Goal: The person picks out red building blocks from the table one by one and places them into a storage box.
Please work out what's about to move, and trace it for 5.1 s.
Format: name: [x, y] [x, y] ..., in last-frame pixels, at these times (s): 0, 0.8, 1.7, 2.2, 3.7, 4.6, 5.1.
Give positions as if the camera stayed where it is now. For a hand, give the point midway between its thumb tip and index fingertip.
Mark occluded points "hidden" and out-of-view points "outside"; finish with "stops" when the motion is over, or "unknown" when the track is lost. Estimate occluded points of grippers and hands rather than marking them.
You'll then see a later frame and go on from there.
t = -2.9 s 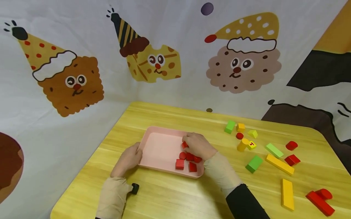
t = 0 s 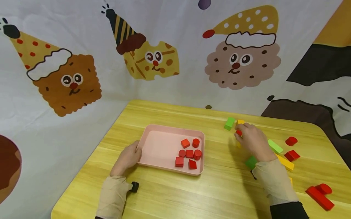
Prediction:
short red cylinder: [239, 133] [239, 133] [236, 133] [238, 130] [240, 128] [235, 132] [223, 136]
right hand: [237, 133] [239, 130] [239, 134] [242, 133] [242, 130] [236, 134] [224, 137]

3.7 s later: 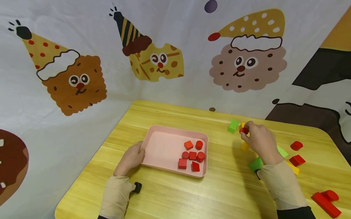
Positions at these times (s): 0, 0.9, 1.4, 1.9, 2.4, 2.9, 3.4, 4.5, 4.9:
short red cylinder: [244, 131] [239, 135] [227, 139] [212, 143] [198, 146] [186, 151] [178, 154] [171, 161] [171, 161]
right hand: [246, 133] [240, 137] [228, 139] [212, 144] [197, 148] [186, 152] [178, 156] [170, 163] [170, 164]

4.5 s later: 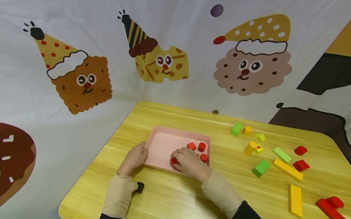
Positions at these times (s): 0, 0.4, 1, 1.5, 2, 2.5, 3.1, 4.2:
right hand: [173, 164] [173, 164] [174, 163] [178, 164] [185, 163] [195, 164] [210, 164] [267, 175]

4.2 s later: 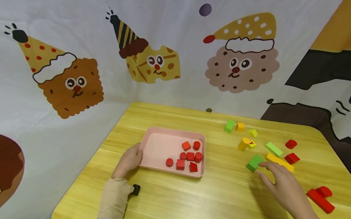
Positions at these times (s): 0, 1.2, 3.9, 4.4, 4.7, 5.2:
long red rectangular block: [320, 201] [320, 201] hidden hidden [322, 199] [313, 193]
right hand: [260, 170] [313, 194] unknown

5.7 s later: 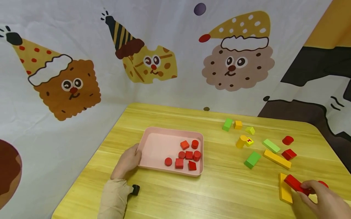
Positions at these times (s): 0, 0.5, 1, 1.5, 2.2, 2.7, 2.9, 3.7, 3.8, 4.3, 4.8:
long red rectangular block: [297, 185] [283, 176] [263, 170] [252, 166] [232, 161] [222, 160] [219, 158] [206, 154] [205, 154] [193, 152] [184, 151]
right hand: [303, 194] [288, 185] [267, 177] [255, 173] [236, 167] [227, 165] [223, 164] [211, 160] [209, 159] [198, 158] [188, 156]

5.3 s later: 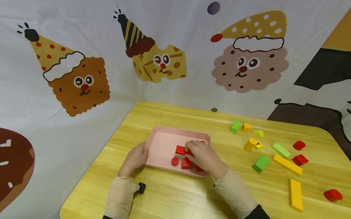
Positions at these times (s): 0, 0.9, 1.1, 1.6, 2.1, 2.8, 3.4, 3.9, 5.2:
long red rectangular block: [184, 151] [175, 151] stops
right hand: [188, 156] [179, 155] [178, 155] [179, 156] [179, 156] [190, 153] [207, 155] [224, 154] [281, 168]

